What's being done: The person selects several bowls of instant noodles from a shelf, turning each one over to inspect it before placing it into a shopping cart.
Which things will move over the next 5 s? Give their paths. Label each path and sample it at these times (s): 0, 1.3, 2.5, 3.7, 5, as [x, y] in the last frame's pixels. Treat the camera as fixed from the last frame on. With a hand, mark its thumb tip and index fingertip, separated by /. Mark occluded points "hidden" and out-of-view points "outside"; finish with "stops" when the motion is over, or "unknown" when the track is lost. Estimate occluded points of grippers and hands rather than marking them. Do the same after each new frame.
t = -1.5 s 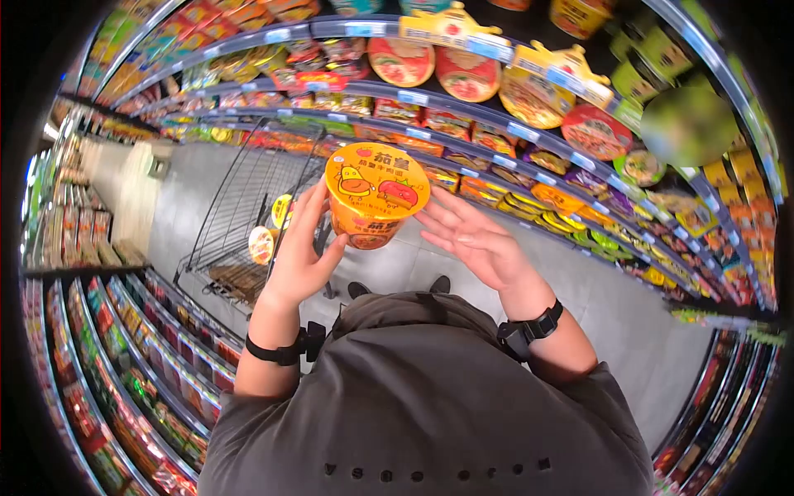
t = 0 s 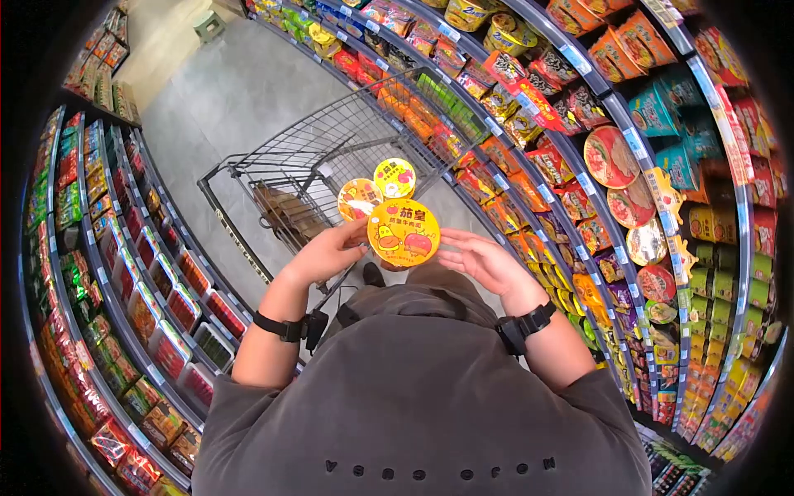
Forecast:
orange-yellow instant noodle bowl: [403, 233] [395, 177] stops
left hand: [363, 251]/[370, 220] [386, 164]/[375, 162] [310, 209]/[306, 197] [489, 162]/[498, 146] [677, 176]/[690, 152]
right hand: [458, 241]/[438, 232] [423, 153]/[413, 157] [566, 38]/[598, 41] [670, 233]/[667, 234] [704, 223]/[707, 209]

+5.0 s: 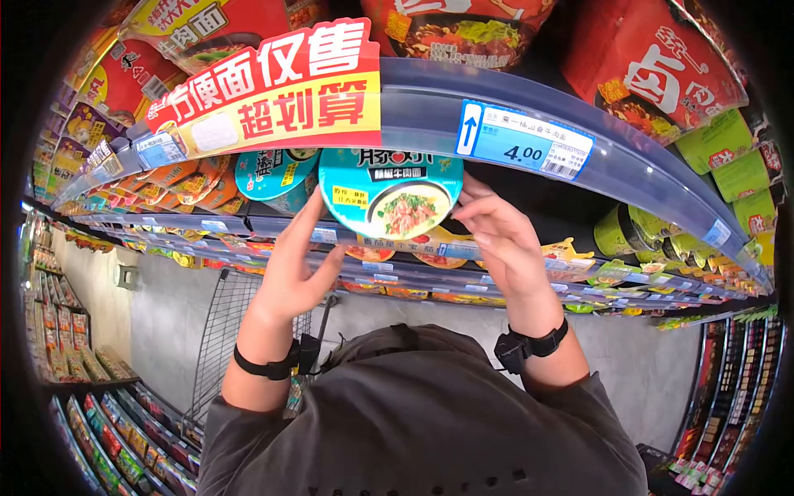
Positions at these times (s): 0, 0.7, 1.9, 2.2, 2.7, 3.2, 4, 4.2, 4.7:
teal instant noodle bowl: [391, 188] [260, 310] [221, 470] [209, 447] [204, 392] [246, 372] [258, 375] stops
left hand: [338, 250]/[324, 182] [243, 363]/[228, 325] outside/[223, 483] [223, 469]/[204, 456] [211, 408]/[211, 399] [248, 381]/[252, 379] [241, 385]/[243, 381] [230, 395]/[230, 389] [229, 464]/[223, 456]
right hand: [474, 239]/[456, 210] [354, 341]/[324, 330] [231, 465]/[233, 466] [221, 445]/[222, 446] [198, 376]/[202, 383] [235, 358]/[240, 362] [245, 344]/[250, 346] [236, 340]/[239, 341] [249, 359]/[252, 360]

